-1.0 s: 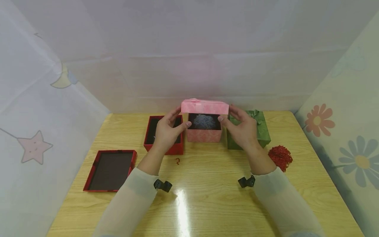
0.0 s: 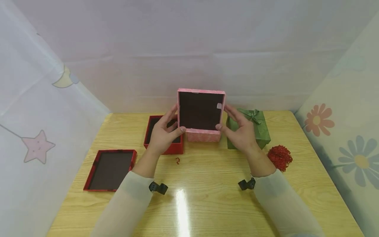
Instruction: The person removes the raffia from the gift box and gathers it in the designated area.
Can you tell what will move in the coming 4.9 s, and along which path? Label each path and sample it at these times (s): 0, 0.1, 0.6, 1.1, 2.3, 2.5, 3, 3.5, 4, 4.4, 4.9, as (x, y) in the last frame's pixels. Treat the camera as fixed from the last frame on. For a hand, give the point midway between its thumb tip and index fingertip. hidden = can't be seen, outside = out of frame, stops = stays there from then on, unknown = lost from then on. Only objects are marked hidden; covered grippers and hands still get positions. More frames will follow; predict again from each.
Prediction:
pink gift box lid: (201, 111) (200, 112) (195, 117) (188, 123) (169, 145) (166, 151) (160, 161) (159, 168) (162, 172) stops
left hand: (176, 116) (175, 117) (169, 124) (164, 132) (143, 157) (140, 162) (136, 174) (134, 181) (140, 181) stops
right hand: (217, 116) (216, 118) (209, 128) (203, 133) (185, 155) (183, 159) (178, 169) (175, 175) (177, 177) stops

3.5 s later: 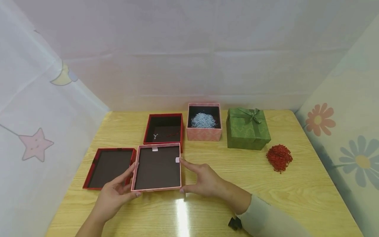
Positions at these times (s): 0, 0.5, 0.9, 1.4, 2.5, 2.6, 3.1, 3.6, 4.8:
pink gift box lid: (158, 167) (161, 171) (161, 172) (160, 173) (165, 170) stops
left hand: (133, 179) (139, 180) (140, 181) (140, 182) (146, 161) (148, 159) (161, 148) (172, 135) (184, 124)
right hand: (174, 174) (176, 176) (175, 177) (175, 178) (183, 161) (184, 159) (190, 150) (196, 140) (201, 124)

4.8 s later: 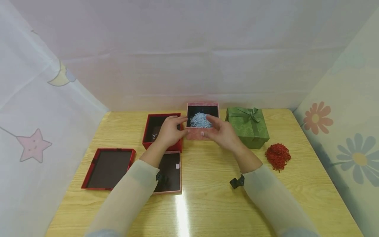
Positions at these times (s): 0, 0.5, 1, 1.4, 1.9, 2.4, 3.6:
right hand: (199, 123) (199, 117) (196, 113) (193, 114) (192, 117) (192, 119) (196, 108)

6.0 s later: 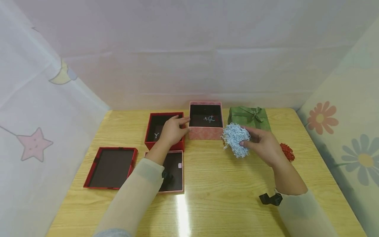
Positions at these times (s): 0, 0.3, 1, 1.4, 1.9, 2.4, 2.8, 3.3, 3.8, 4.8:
light blue raffia bunch: (236, 140) (245, 148) (264, 162) (273, 168) stops
right hand: (235, 135) (244, 143) (263, 156) (271, 162) (275, 162) (273, 154) (270, 143) (265, 136) (261, 134) (260, 132)

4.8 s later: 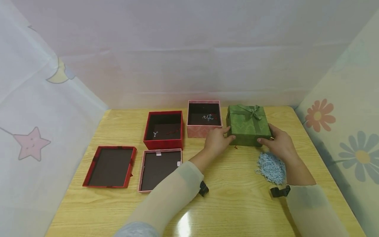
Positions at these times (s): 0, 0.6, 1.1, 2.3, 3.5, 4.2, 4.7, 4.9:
green gift box lid: (249, 121) (250, 120) (251, 117) (240, 114) (223, 122) (218, 129) (214, 137) (213, 141)
left hand: (228, 131) (229, 130) (230, 128) (213, 125) (196, 124) (193, 138) (190, 147) (189, 150)
right hand: (258, 130) (259, 128) (261, 125) (253, 123) (240, 131) (232, 143) (227, 148) (225, 152)

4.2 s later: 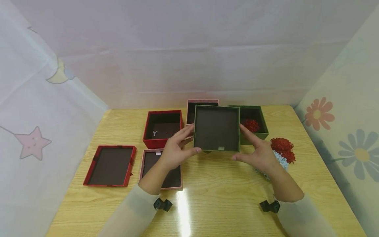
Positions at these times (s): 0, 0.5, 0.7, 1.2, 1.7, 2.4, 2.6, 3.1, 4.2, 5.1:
green gift box lid: (217, 128) (213, 136) (211, 140) (210, 149) (210, 157) (210, 160) stops
left hand: (192, 137) (189, 146) (188, 149) (188, 159) (188, 165) (189, 167) (189, 165) (191, 156) (212, 135) (225, 131)
right hand: (231, 142) (226, 147) (224, 151) (222, 159) (221, 163) (221, 166) (222, 166) (225, 161) (236, 144) (247, 123)

